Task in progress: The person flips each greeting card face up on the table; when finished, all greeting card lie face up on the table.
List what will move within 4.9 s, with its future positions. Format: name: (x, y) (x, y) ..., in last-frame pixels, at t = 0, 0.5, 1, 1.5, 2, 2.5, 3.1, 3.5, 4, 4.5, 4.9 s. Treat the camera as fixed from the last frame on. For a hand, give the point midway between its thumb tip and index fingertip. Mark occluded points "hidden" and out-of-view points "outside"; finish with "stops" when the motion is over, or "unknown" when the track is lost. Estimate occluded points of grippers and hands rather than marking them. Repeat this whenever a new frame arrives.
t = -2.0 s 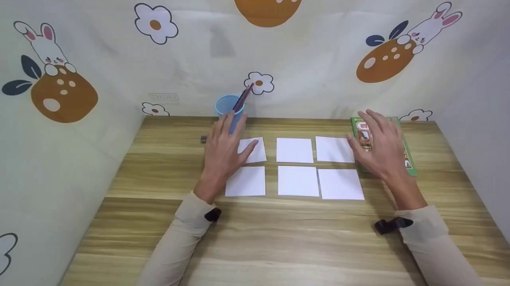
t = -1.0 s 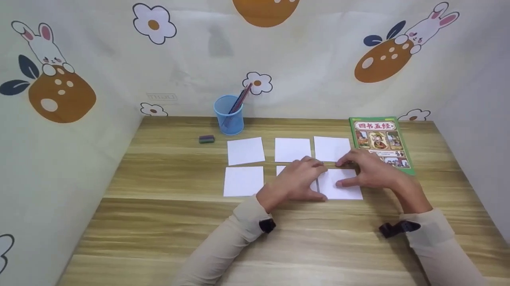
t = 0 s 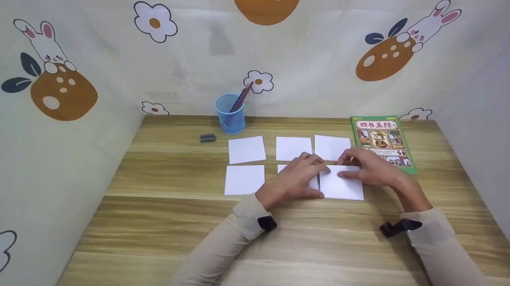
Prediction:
sunflower greeting card: (341, 182) (337, 161) (326, 155) (328, 170) (340, 179) (338, 180) (335, 183) stops
pink carnation greeting card: (298, 180) (298, 180) (298, 180) (298, 180) (298, 180) (298, 180) (294, 178) (294, 179) (296, 177) (291, 162) (289, 156)
left hand: (324, 185) (337, 171) (313, 150) (320, 160) (321, 179) (315, 180) (287, 179) (284, 182) (284, 178) (283, 161) (277, 153)
right hand: (335, 173) (339, 144) (336, 162) (329, 160) (333, 171) (332, 171) (296, 176) (293, 180) (291, 165) (293, 150) (293, 149)

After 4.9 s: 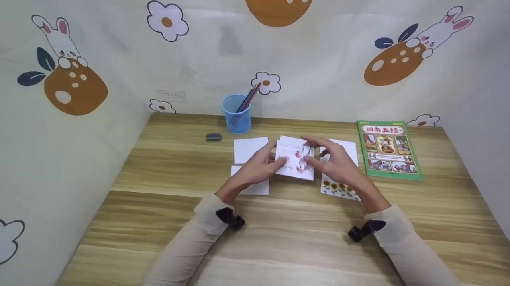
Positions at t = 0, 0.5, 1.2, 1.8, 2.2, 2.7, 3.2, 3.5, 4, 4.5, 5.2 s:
pink carnation greeting card: (295, 158) (291, 165) (292, 178) (298, 177) stops
plum blossom greeting card: (250, 180) (250, 180) (250, 180) (250, 180) (250, 180) (250, 180) (251, 181) (252, 181) (255, 173) (261, 164) (264, 153)
left hand: (282, 154) (283, 152) (283, 175) (285, 178) (269, 176) (251, 183) (251, 183) (252, 183) (254, 164) (261, 152) (248, 141)
right hand: (299, 151) (297, 152) (299, 173) (300, 175) (297, 168) (265, 178) (261, 183) (259, 178) (261, 167) (262, 151) (272, 154)

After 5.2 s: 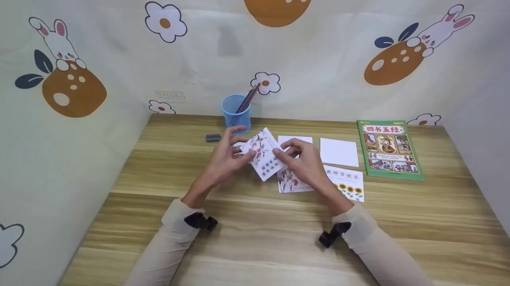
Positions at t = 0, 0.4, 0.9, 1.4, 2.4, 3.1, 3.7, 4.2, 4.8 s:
plum blossom greeting card: (264, 154) (256, 166) (255, 175) (248, 180) stops
red calligraphy card (桃李满天下): (339, 152) (339, 152) (339, 152) (339, 152) (339, 152) (339, 152) (341, 142) (341, 148) (332, 140)
left hand: (248, 142) (253, 146) (253, 164) (249, 167) (297, 166) (327, 163) (327, 150) (322, 146) (313, 140)
right hand: (272, 155) (267, 152) (264, 165) (258, 189) (331, 151) (338, 158) (342, 150) (341, 141) (345, 139)

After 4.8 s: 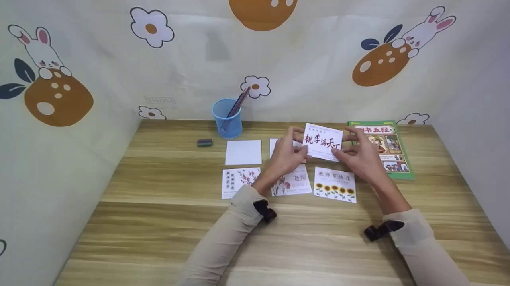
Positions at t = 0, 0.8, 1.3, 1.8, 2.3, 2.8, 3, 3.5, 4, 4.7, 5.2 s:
red calligraphy card (桃李满天下): (323, 142) (329, 151) stops
red calligraphy card (老师您辛苦了): (279, 148) (279, 148) (279, 148) (285, 151) (286, 151) (287, 145) (288, 144) (292, 146) (282, 143) (287, 154) (288, 151)
left hand: (304, 142) (311, 153) (287, 146) (271, 153) (277, 167) (279, 162) (275, 145) (275, 142) (268, 141) (277, 164) (266, 158)
right hand: (335, 141) (335, 159) (329, 152) (293, 156) (294, 159) (294, 152) (300, 141) (303, 135) (296, 151) (295, 159) (291, 162)

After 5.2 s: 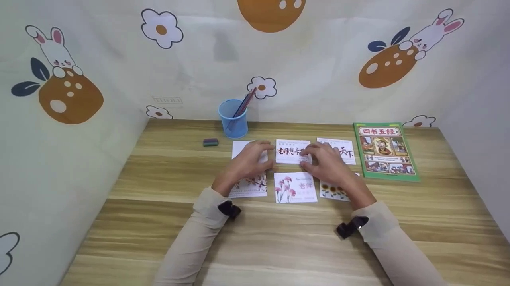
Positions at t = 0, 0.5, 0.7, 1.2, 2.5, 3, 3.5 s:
red calligraphy card (师恩难忘): (245, 151) (245, 151) (249, 153) (249, 147) (258, 143) (257, 148) (258, 149)
left hand: (271, 158) (238, 158) (238, 158) (235, 150) (252, 148) (243, 147) (244, 142)
right hand: (296, 163) (281, 159) (260, 165) (255, 166) (259, 141) (263, 145) (264, 143)

